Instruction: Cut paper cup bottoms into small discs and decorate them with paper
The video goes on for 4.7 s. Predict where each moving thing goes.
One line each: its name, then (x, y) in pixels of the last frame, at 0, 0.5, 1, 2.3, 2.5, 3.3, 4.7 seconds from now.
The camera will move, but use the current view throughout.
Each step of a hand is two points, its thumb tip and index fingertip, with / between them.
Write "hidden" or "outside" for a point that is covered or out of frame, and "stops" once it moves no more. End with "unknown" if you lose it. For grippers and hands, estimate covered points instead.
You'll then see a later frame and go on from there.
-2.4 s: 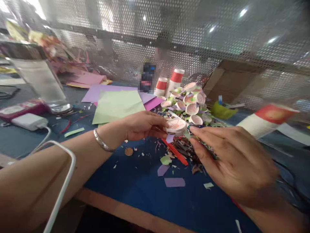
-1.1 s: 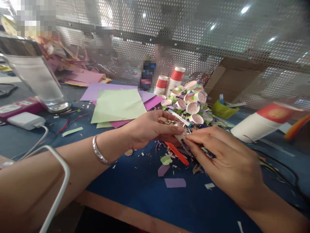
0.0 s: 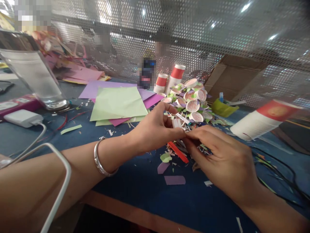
white paper cup bottom disc: (177, 126) (179, 126) (178, 126) (182, 126) (185, 130) (186, 133) (169, 118)
left hand: (186, 133)/(178, 115) (190, 132)/(181, 115) (187, 129)/(180, 116) (185, 133)/(187, 114) (185, 138)/(191, 117) (191, 140)/(194, 122) (169, 115)/(167, 115)
right hand: (187, 138)/(184, 139) (189, 138)/(186, 142) (188, 139)/(185, 141) (191, 140)/(186, 138) (199, 132)/(196, 129) (202, 136)/(195, 133) (175, 156)/(169, 160)

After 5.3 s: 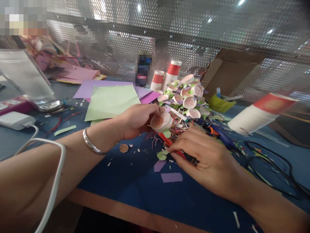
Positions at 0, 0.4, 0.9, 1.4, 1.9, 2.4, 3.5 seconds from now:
white paper cup bottom disc: (161, 121) (160, 130) (161, 136) (161, 137) (161, 135) (162, 133) (165, 130)
small green paper petal: (167, 134) (158, 143) (157, 149) (156, 150) (159, 147) (161, 148) (170, 145)
small green paper petal: (165, 152) (183, 134) (174, 140) (173, 140) (172, 138) (175, 135) (181, 130)
left hand: (162, 116)/(162, 118) (162, 126)/(171, 127) (163, 133)/(171, 135) (163, 133)/(168, 135) (164, 129)/(166, 133) (164, 126)/(162, 131) (166, 124)/(165, 126)
right hand: (175, 149)/(169, 154) (193, 138)/(189, 137) (186, 143)/(180, 143) (183, 146)/(175, 144) (187, 146)/(174, 140) (198, 144)/(183, 137) (187, 150)/(175, 143)

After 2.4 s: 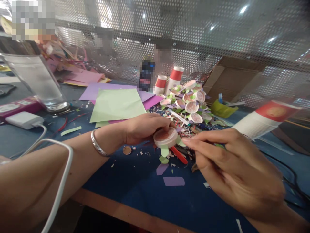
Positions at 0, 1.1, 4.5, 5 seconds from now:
white paper cup bottom disc: (166, 137) (168, 133) (169, 124) (174, 128)
small green paper petal: (165, 151) (173, 148) hidden hidden
small green paper petal: (178, 139) (184, 134) hidden hidden
left hand: (167, 130)/(166, 134) (169, 128)/(169, 130) (172, 118)/(174, 120) (182, 124)/(182, 125)
right hand: (201, 148)/(186, 141) (190, 154)/(178, 146) unknown

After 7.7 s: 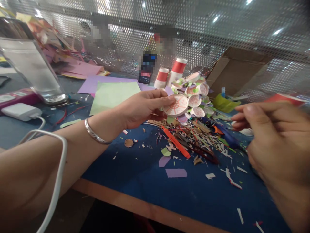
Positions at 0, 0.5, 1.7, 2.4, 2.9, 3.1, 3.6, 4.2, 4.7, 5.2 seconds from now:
white paper cup bottom disc: (176, 105) (173, 101) (173, 100) (177, 109) (172, 110) (172, 113) (174, 120) stops
blue hot glue gun: (227, 135) (227, 135) (227, 135) (221, 126) (227, 118) (226, 113) (226, 109) (228, 108) (230, 107) (232, 106)
left hand: (177, 99)/(171, 105) (174, 96)/(166, 102) (173, 92)/(170, 103) (173, 109)/(173, 103) (169, 108)/(169, 107) (170, 112)/(169, 110) (173, 119)/(172, 113) stops
right hand: (243, 108)/(236, 109) (190, 141)/(187, 142) (200, 130)/(201, 129) (214, 129)/(224, 127) (226, 120)/(232, 119) (224, 120)/(232, 115) (222, 123)/(233, 111) (225, 121)/(234, 111) (228, 121)/(237, 113) (232, 120)/(241, 115)

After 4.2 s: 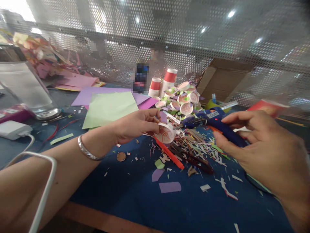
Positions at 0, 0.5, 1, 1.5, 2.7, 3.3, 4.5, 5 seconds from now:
white paper cup bottom disc: (165, 133) (164, 133) (164, 133) (164, 132) (165, 126) (164, 125) (166, 123) (168, 122)
blue hot glue gun: (215, 120) (216, 119) (217, 118) (219, 118) (226, 115) (225, 115) (226, 115) (216, 124)
left hand: (165, 132)/(164, 125) (164, 131)/(163, 125) (164, 132)/(163, 125) (164, 132)/(163, 125) (160, 126)/(158, 122) (160, 126)/(159, 122) (165, 122)/(159, 117) (163, 120)/(163, 120)
right hand: (214, 131)/(222, 121) (217, 131)/(224, 123) (220, 130)/(228, 125) (222, 130)/(232, 126) (223, 130)/(235, 124) (224, 129)/(235, 126) (227, 128)/(237, 126) (215, 130)/(226, 129)

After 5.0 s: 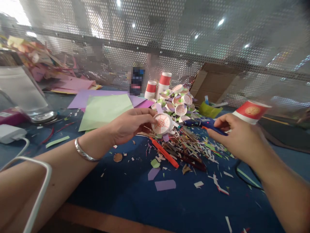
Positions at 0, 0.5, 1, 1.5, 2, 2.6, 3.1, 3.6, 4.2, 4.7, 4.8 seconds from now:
white paper cup bottom disc: (162, 123) (160, 121) (160, 120) (158, 119) (157, 121) (157, 125) (156, 126) (159, 133) (162, 138) stops
blue hot glue gun: (207, 124) (204, 134) (206, 144) stops
small green paper petal: (155, 163) (155, 163) (155, 163) (155, 164) (156, 167) (159, 167) (163, 163) (175, 145) (170, 147) stops
left hand: (158, 121)/(158, 121) (155, 118)/(158, 120) (155, 117)/(156, 119) (153, 116)/(155, 117) (154, 117)/(154, 121) (155, 120)/(154, 125) (155, 121)/(155, 126) (159, 129)/(163, 134) (162, 134)/(164, 140) (162, 134)/(163, 140) (161, 131)/(162, 137)
right hand: (207, 130)/(217, 129) (202, 136)/(209, 134) (168, 164)/(162, 165) (160, 165)/(157, 168) (162, 168)/(159, 171) (164, 170)/(162, 173) (170, 166)/(165, 169) (189, 154)/(177, 151) (180, 154)/(168, 153) (179, 154)/(169, 151) (177, 158)/(169, 152)

